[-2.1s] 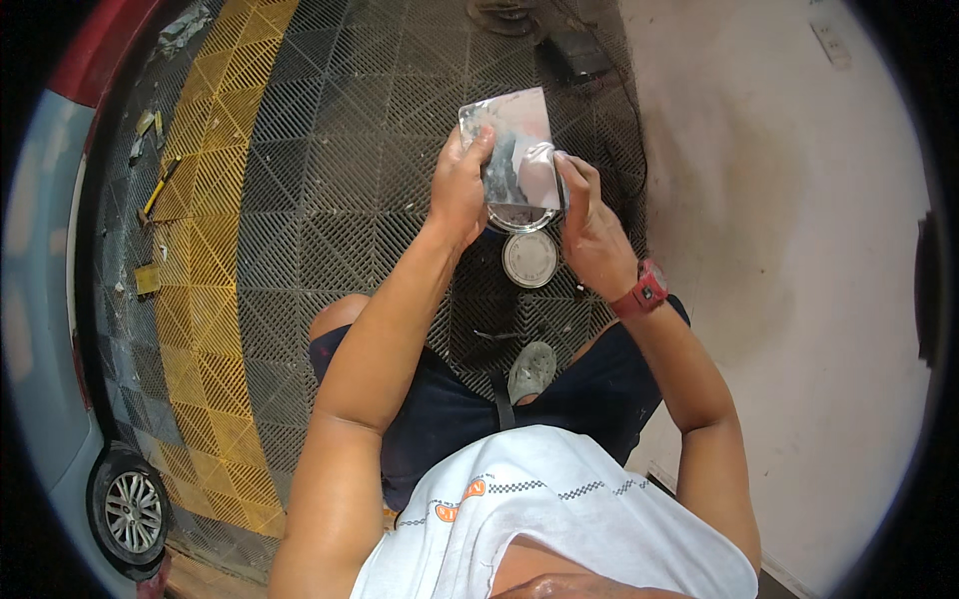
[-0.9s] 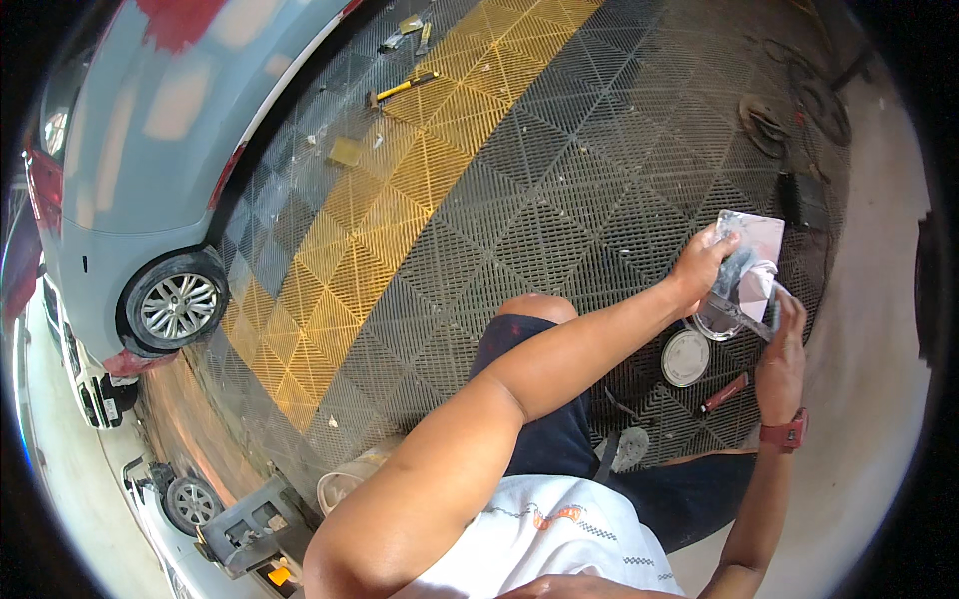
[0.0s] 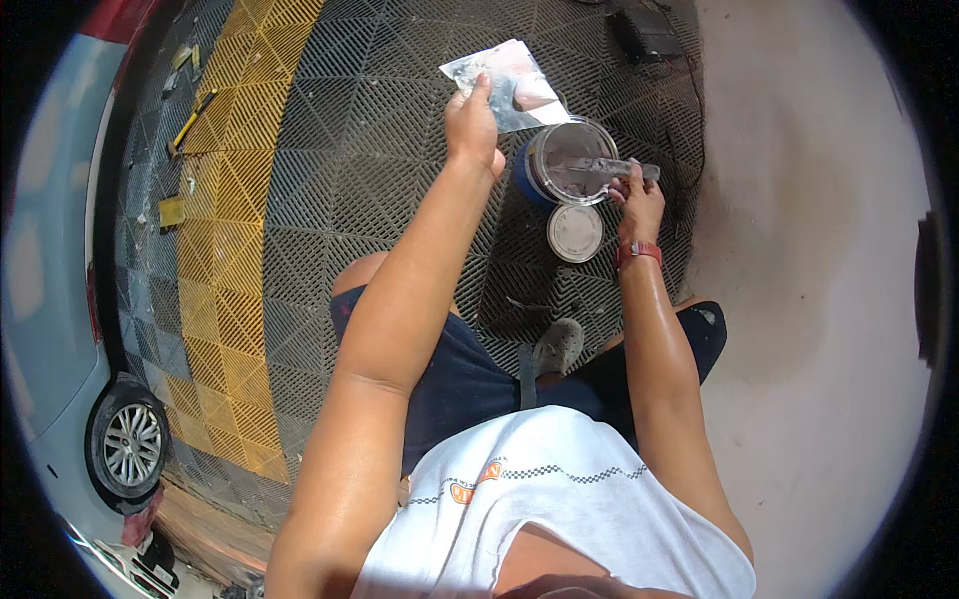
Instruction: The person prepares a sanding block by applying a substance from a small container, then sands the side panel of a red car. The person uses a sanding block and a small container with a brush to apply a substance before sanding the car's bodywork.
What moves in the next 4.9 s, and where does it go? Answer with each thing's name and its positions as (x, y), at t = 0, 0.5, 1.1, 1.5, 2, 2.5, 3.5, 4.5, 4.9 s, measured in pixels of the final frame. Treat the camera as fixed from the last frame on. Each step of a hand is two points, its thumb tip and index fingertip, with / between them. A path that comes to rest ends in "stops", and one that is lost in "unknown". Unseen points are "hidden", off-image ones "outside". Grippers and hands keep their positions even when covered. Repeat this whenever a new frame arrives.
metal mixing plate with pink putty: (514, 87) (517, 99) (559, 110) (562, 111) (560, 96) (571, 111) (606, 144) (580, 114) (561, 108)
dark metal putty spreader: (457, 70) (484, 62) (550, 58) (555, 54) (602, 75) (681, 98) (682, 135) (578, 66) (562, 59)
long metal stirring stick: (614, 168) (659, 166) (687, 170) (698, 171) (641, 158) stops
red hardener tube: (636, 247) (636, 247) (636, 247) (636, 247) (636, 247) (636, 247) (636, 247) (721, 171) (702, 144)
left hand: (481, 73)/(498, 76) (498, 80)/(507, 84) (546, 83)/(558, 90) (552, 83)/(560, 86) (535, 72)/(557, 77) (557, 83)/(574, 85) (584, 101)/(601, 103) (550, 89)/(567, 89) (531, 85)/(539, 91)
right hand: (634, 164)/(626, 168) (725, 177)/(707, 168) (779, 195)/(757, 183) (779, 186)/(758, 174) (678, 150)/(667, 155) (676, 115)/(681, 84) (672, 132)/(667, 119) (708, 168)/(700, 160) (687, 169)/(673, 147)

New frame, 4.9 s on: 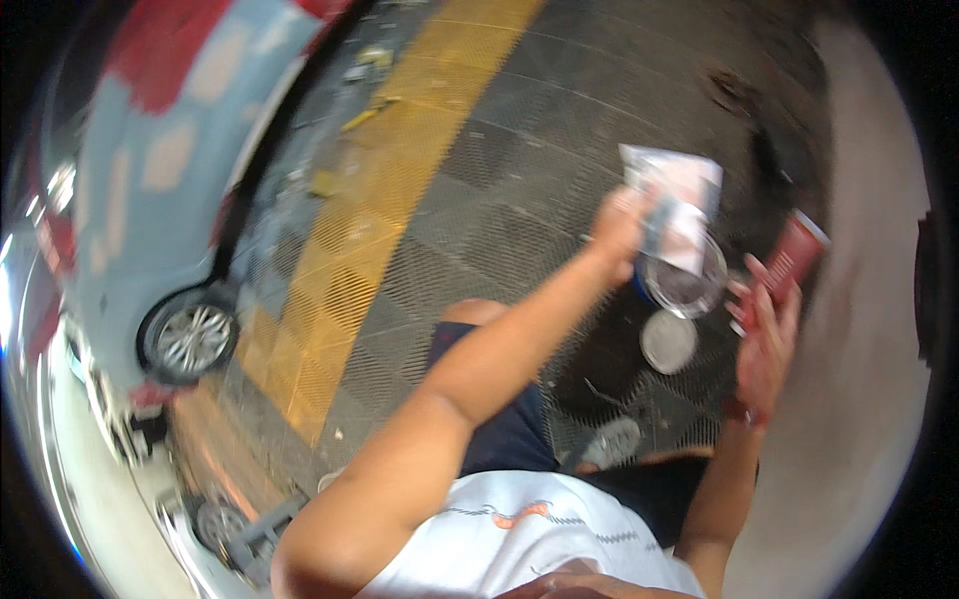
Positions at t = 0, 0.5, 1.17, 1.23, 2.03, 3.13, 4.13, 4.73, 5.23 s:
metal mixing plate with pink putty: (673, 210) (658, 209) (669, 227) (670, 228) (677, 228) (625, 444) hidden hidden hidden
dark metal putty spreader: (682, 162) (680, 165) (702, 181) (703, 181) (716, 182) (709, 236) hidden hidden hidden
red hardener tube: (785, 265) (734, 294) (723, 285) (722, 286) (723, 264) hidden hidden hidden hidden
left hand: (650, 181)/(659, 190) (643, 182)/(652, 183) (665, 195)/(675, 204) (666, 196)/(675, 205) (670, 191)/(682, 204) (511, 315)/(620, 302) unknown
right hand: (773, 292)/(768, 269) (758, 265)/(740, 253) (725, 248)/(710, 244) (723, 248)/(708, 243) (725, 245)/(713, 243) (758, 290)/(710, 254) unknown

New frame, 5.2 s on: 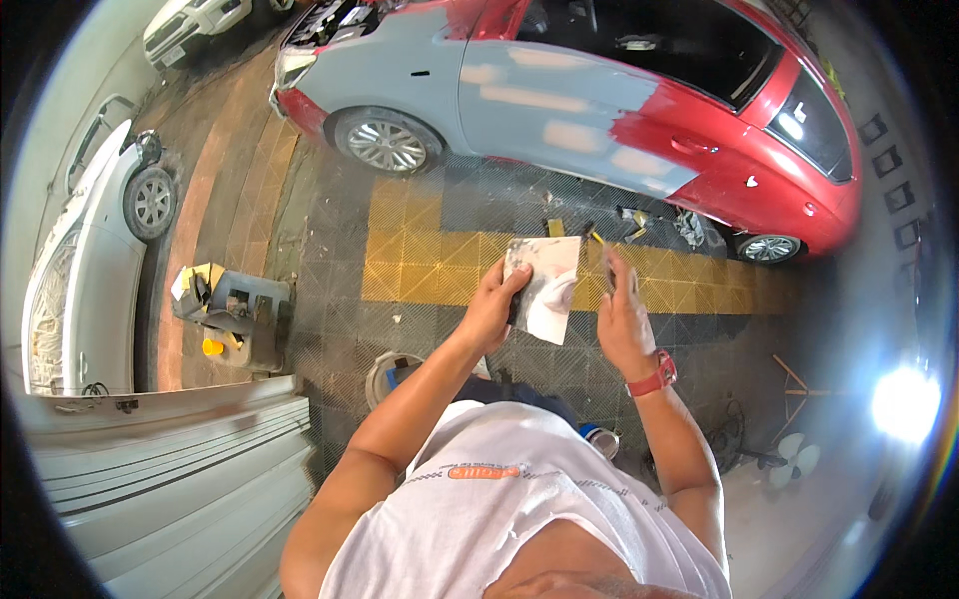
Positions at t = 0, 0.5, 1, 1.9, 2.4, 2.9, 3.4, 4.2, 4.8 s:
metal mixing plate with pink putty: (541, 286) (477, 199) (466, 194) (512, 219) (472, 192) (466, 189) (482, 208) (477, 208) (468, 208)
dark metal putty spreader: (610, 274) (564, 207) (515, 216) (573, 177) (514, 220) (531, 217) (560, 230) (535, 201) (550, 206)
left hand: (526, 265)/(533, 253) (458, 191)/(466, 183) (447, 184)/(451, 175) (484, 190)/(493, 187) (451, 186)/(458, 177) (436, 181)/(440, 173) (464, 194)/(481, 187) (453, 197)/(461, 189) (452, 196)/(461, 190)
right hand: (599, 303)/(596, 255) (561, 231)/(542, 189) (541, 243)/(499, 216) (574, 210)/(534, 179) (542, 239)/(501, 208) (533, 222)/(527, 199) (569, 227)/(566, 205) (550, 228)/(516, 194) (563, 232)/(529, 197)

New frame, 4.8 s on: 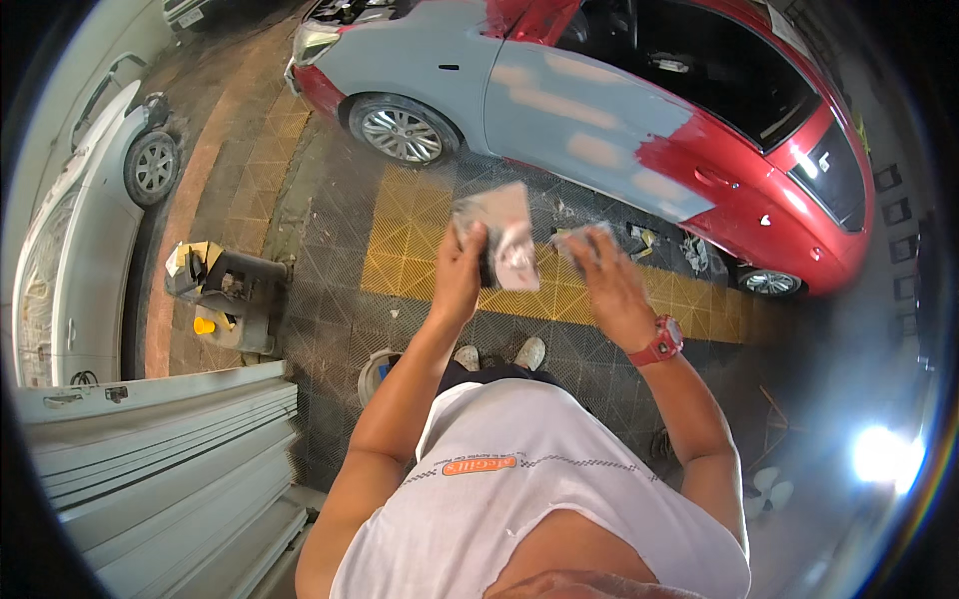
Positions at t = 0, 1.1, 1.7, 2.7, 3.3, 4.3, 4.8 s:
metal mixing plate with pink putty: (498, 237) (494, 229) (470, 228) (521, 260) (492, 224) (486, 223) (499, 236)
dark metal putty spreader: (583, 247) (560, 265) (564, 268) (592, 226) (533, 280) (557, 268) (579, 221)
left hand: (483, 223)/(491, 215) (468, 216)/(472, 204) (455, 223)/(459, 210) (502, 235)/(504, 219) (469, 217)/(474, 204) (465, 218)/(470, 205) (481, 222)/(485, 206)
right hand: (591, 274)/(564, 236) (571, 271)/(562, 243) (573, 305)/(526, 287) (606, 257)/(573, 215) (552, 295)/(524, 264) (560, 296)/(520, 280) (597, 254)/(563, 218)

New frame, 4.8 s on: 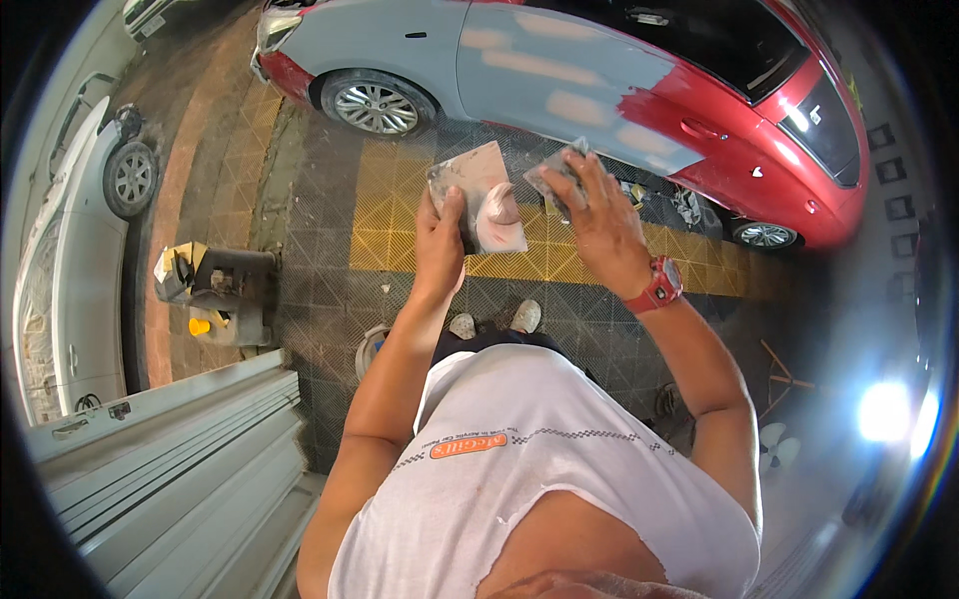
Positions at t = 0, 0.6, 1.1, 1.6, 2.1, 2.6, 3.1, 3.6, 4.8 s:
metal mixing plate with pink putty: (478, 199) (502, 224) (458, 191) (463, 192) (485, 194) (482, 203) (477, 198) (470, 193) (510, 233)
dark metal putty spreader: (562, 178) (582, 183) (518, 245) (539, 232) (543, 213) (554, 204) (531, 236) (546, 241) (578, 255)
left hand: (457, 186)/(461, 170) (480, 198)/(481, 183) (434, 186)/(440, 173) (443, 187)/(452, 174) (469, 188)/(473, 177) (454, 188)/(461, 175) (448, 189)/(454, 177) (446, 189)/(451, 176) (490, 208)/(505, 197)
right hand: (584, 212)/(545, 176) (588, 219)/(547, 181) (548, 271)/(500, 249) (546, 236)/(536, 196) (555, 249)/(512, 227) (561, 231)/(531, 199) (549, 260)/(513, 219) (552, 267)/(506, 249) (583, 238)/(574, 208)

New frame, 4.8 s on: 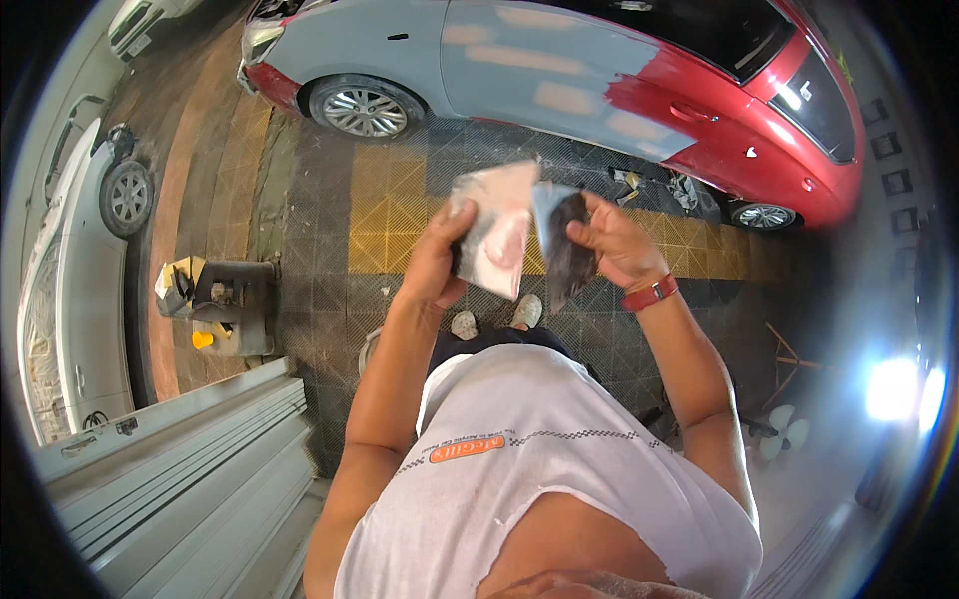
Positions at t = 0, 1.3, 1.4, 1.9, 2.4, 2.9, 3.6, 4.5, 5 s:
metal mixing plate with pink putty: (494, 226) (467, 202) (468, 197) (448, 194) (488, 217) (460, 184) (480, 201) (501, 220) (469, 191)
dark metal putty spreader: (565, 244) (527, 230) (523, 227) (529, 233) (557, 200) (559, 206) (542, 210) (550, 188) (522, 222)
left hand: (472, 203)/(488, 191) (438, 196)/(442, 184) (438, 192)/(443, 179) (421, 192)/(423, 177) (462, 196)/(471, 184) (437, 186)/(445, 170) (452, 189)/(460, 177) (475, 198)/(481, 185) (443, 186)/(449, 172)
right hand: (569, 227)/(559, 197) (551, 250)/(510, 215) (545, 254)/(510, 217) (542, 263)/(492, 249) (554, 225)/(542, 180) (566, 232)/(541, 192) (552, 233)/(518, 205) (566, 222)/(518, 193) (533, 254)/(499, 223)

